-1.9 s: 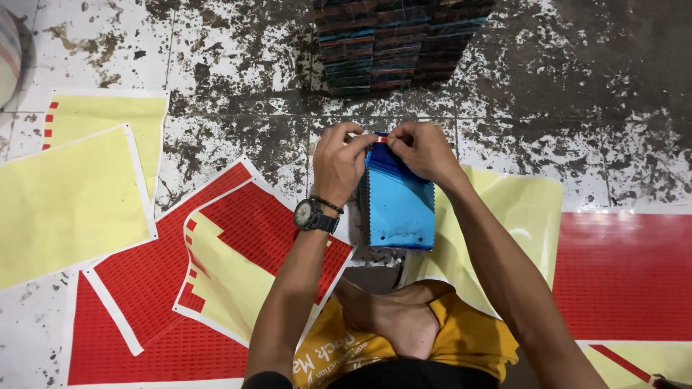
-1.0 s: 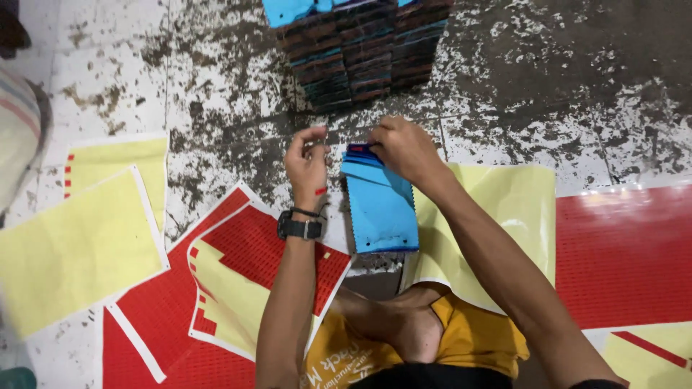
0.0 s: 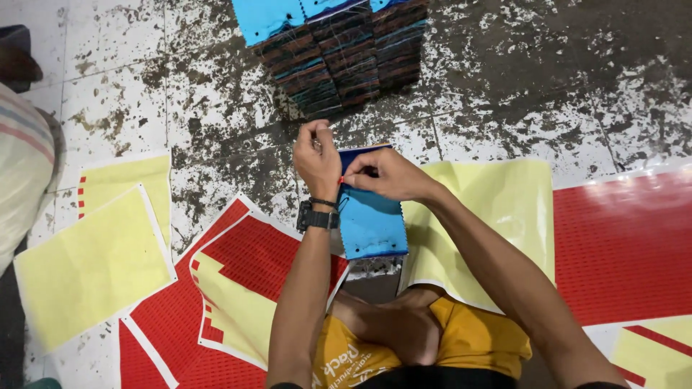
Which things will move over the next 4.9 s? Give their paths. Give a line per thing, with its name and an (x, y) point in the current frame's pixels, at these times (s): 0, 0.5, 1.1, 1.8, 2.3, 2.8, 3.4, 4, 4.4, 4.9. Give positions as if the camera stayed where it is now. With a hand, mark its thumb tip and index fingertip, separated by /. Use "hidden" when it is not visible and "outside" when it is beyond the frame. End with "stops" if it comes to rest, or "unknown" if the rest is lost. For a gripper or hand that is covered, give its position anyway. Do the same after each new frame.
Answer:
fabric swatch book: (372, 205) (372, 205) (381, 207) (377, 211) (380, 208) (379, 202) (383, 209) (377, 203) (383, 194) (383, 194)
curled yellow backing sheet with red stickers: (487, 230) (487, 230) (487, 230) (487, 230) (487, 230) (487, 230) (487, 230) (487, 230) (497, 218) (489, 232)
small red sticker: (342, 179) (349, 159) (357, 162) hidden hidden hidden hidden hidden hidden hidden
left hand: (321, 128)/(328, 125) (332, 164)/(336, 156) (337, 165)/(353, 164) (342, 160)/(360, 170) (341, 154)/(349, 170) (355, 172)/(358, 166) (355, 175)/(358, 169) (351, 173)/(355, 165) (486, 230)/(511, 218) (517, 286)/(535, 258)
right hand: (353, 182)/(349, 183) (357, 163)/(358, 163) (377, 161)/(372, 143) (374, 203)/(371, 178) (370, 181)/(366, 159) (401, 233)/(391, 224) (385, 271)/(387, 259) (376, 267)/(376, 257) (538, 261)/(549, 248) (557, 300)/(561, 292)

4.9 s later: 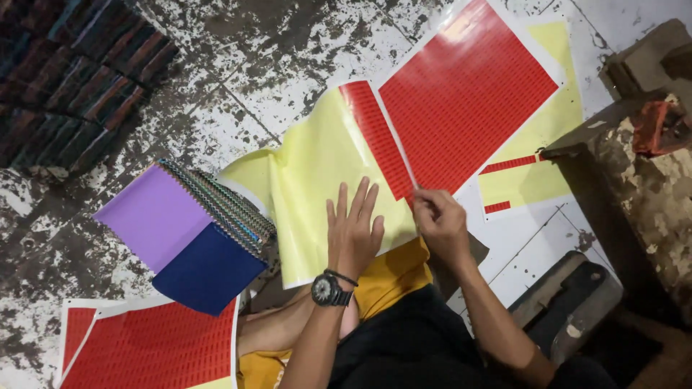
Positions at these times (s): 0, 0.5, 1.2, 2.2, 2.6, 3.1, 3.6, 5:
small red sticker: hidden (398, 195) (383, 193) (365, 184) (361, 182) (359, 183) (341, 180) (342, 156)
small red sticker: hidden hidden hidden (377, 191) (370, 187) hidden hidden (349, 156)
small red sticker: hidden hidden hidden hidden (386, 204) (380, 199) (363, 196) (369, 174)
small red sticker: hidden hidden hidden hidden hidden hidden (381, 214) (393, 182)
left hand: (379, 217)/(377, 185) (389, 217)/(385, 193) (384, 205)/(381, 194) (386, 208)/(363, 186) (386, 210)/(358, 184) (373, 206)/(355, 185) (373, 216)/(339, 187) (338, 181)/(341, 159)
right hand: (415, 205)/(414, 195) (396, 203)/(403, 197) (395, 200)/(404, 194) (396, 197)/(401, 196) (399, 198)/(408, 186) (393, 202)/(400, 199) (383, 220)/(387, 213) (382, 191)/(401, 183)

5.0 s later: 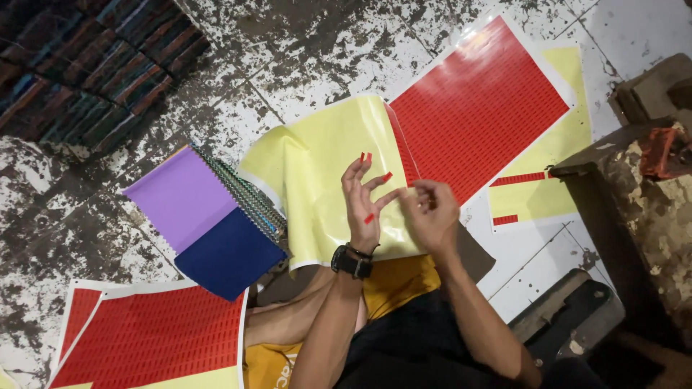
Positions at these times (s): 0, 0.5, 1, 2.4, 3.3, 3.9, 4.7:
small red sticker: (362, 157) (365, 159) (363, 159) (234, 196) (135, 217) hidden hidden
small red sticker: (369, 157) (370, 159) (369, 160) hidden hidden hidden (118, 217)
small red sticker: (387, 176) (388, 178) (386, 179) (253, 206) hidden hidden hidden
small red sticker: (410, 186) (402, 190) (399, 191) (268, 222) hidden hidden hidden
small red sticker: (369, 218) (368, 218) (366, 219) (267, 299) hidden hidden hidden
small red sticker: hidden hidden (366, 232) (268, 317) hidden hidden (156, 280)
small red sticker: hidden hidden hidden (268, 327) hidden hidden (156, 288)
left hand: (357, 180)/(361, 160) (356, 181)/(363, 161) (353, 181)/(362, 163) (218, 241)/(246, 206) (128, 260)/(130, 240) (143, 229)/(138, 215) (118, 241)/(81, 217)
right hand: (398, 193)/(416, 187) (401, 208)/(403, 201) (408, 190)/(416, 184) (302, 232)/(304, 217) (153, 215)/(148, 213) (156, 204)/(156, 202) (171, 225)/(165, 218)

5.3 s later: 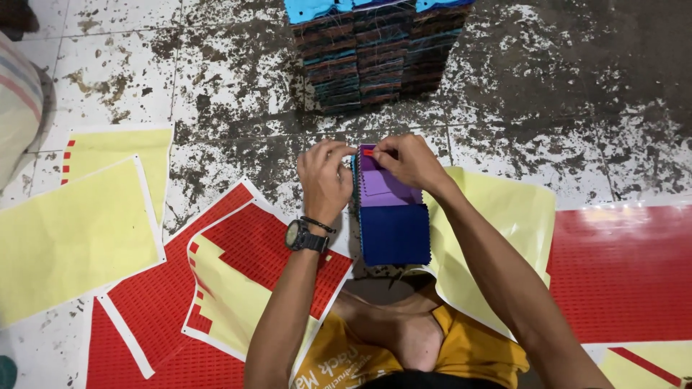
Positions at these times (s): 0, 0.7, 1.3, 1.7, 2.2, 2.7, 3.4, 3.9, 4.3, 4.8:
small red sticker: hidden hidden hidden hidden hidden (343, 151) (360, 159) (367, 154) hidden hidden
left hand: (337, 165)/(354, 150) (334, 158)/(349, 145) (343, 161)/(352, 141) (339, 161)/(354, 147) (353, 158)/(362, 156) (330, 153)/(333, 132) (347, 158)/(352, 134) (335, 165)/(356, 157) (352, 163)/(364, 159) (336, 155)/(347, 140)
right hand: (377, 160)/(373, 159) (379, 149)/(386, 154) (374, 168)/(370, 165) (376, 158)/(375, 159) (384, 153)/(382, 138) (378, 151)/(386, 157) (372, 165)/(372, 163) (375, 161)/(375, 161) (385, 155)/(381, 139) (385, 171)/(387, 174)

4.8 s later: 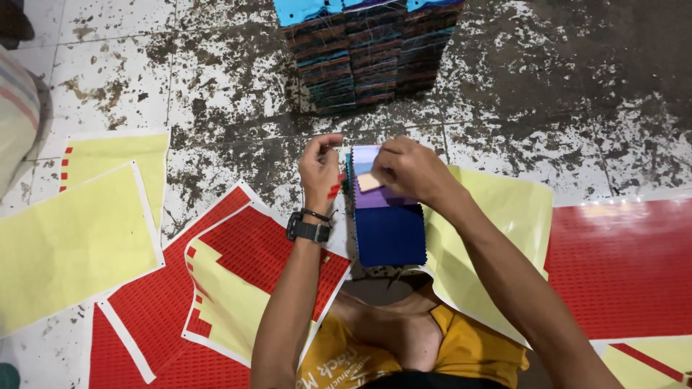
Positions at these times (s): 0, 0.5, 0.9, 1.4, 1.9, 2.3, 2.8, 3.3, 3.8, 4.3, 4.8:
small red sticker: (343, 177) (358, 170) (364, 154) (365, 154) hidden hidden hidden hidden hidden hidden hidden
small red sticker: (335, 189) (351, 182) (346, 185) (341, 189) (335, 193) (353, 179) (362, 155) (366, 156) hidden hidden hidden
small red sticker: (332, 194) (348, 188) (343, 192) (337, 196) (331, 200) (349, 186) (343, 191) (336, 195) (329, 199) (347, 178) (363, 159)
left hand: (334, 155)/(344, 139) (351, 133)/(357, 131) (335, 153)/(345, 148) (344, 160)/(357, 159) (337, 152)/(344, 138) (340, 132)/(349, 128) (334, 152)/(346, 151) (343, 159)/(360, 157) (333, 144)/(339, 128) (331, 125)/(334, 113) (337, 155)/(347, 153)
right hand: (382, 169)/(385, 172) (368, 174)/(366, 174) (372, 159)/(370, 158) (378, 152)/(376, 139) (377, 178)/(377, 174) (366, 183)/(360, 177) (372, 162)/(367, 162) (380, 156)/(375, 141) (375, 183)/(376, 178) (364, 182)/(360, 176) (374, 164)/(370, 163)

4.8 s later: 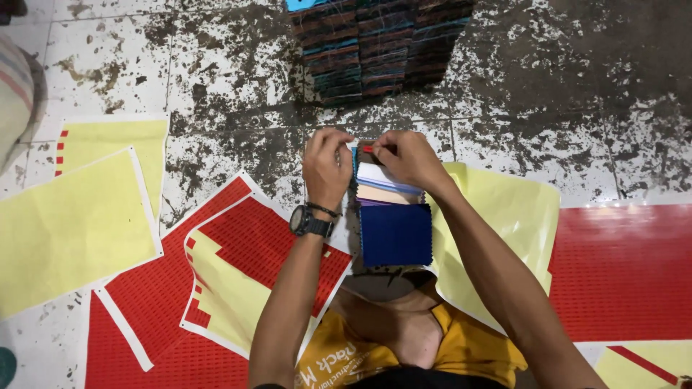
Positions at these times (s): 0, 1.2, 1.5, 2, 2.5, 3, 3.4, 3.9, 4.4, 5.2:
fabric swatch book: (394, 204) (393, 202) (391, 207) (394, 206) (394, 207) (392, 206) (384, 209) (362, 196) stops
curled yellow backing sheet with red stickers: (495, 240) (495, 240) (495, 240) (495, 240) (495, 240) (495, 240) (495, 240) (495, 240) (477, 245) (477, 244)
left hand: (341, 145)/(351, 142) (349, 160)/(361, 149) (352, 152)/(363, 143) (351, 142)/(362, 141) (353, 152)/(370, 156) (366, 168)/(371, 156) (361, 169)/(369, 159) (529, 246)/(555, 239) (526, 289)/(542, 255) (543, 276)/(535, 275)
right hand: (378, 155)/(374, 153) (390, 143)/(395, 149) (391, 163)/(391, 160) (385, 181)/(376, 147) (393, 177)/(385, 166) (390, 258)/(389, 258) (372, 269)/(377, 257) (580, 250)/(584, 237) (534, 275)/(546, 277) (549, 277)/(540, 278)

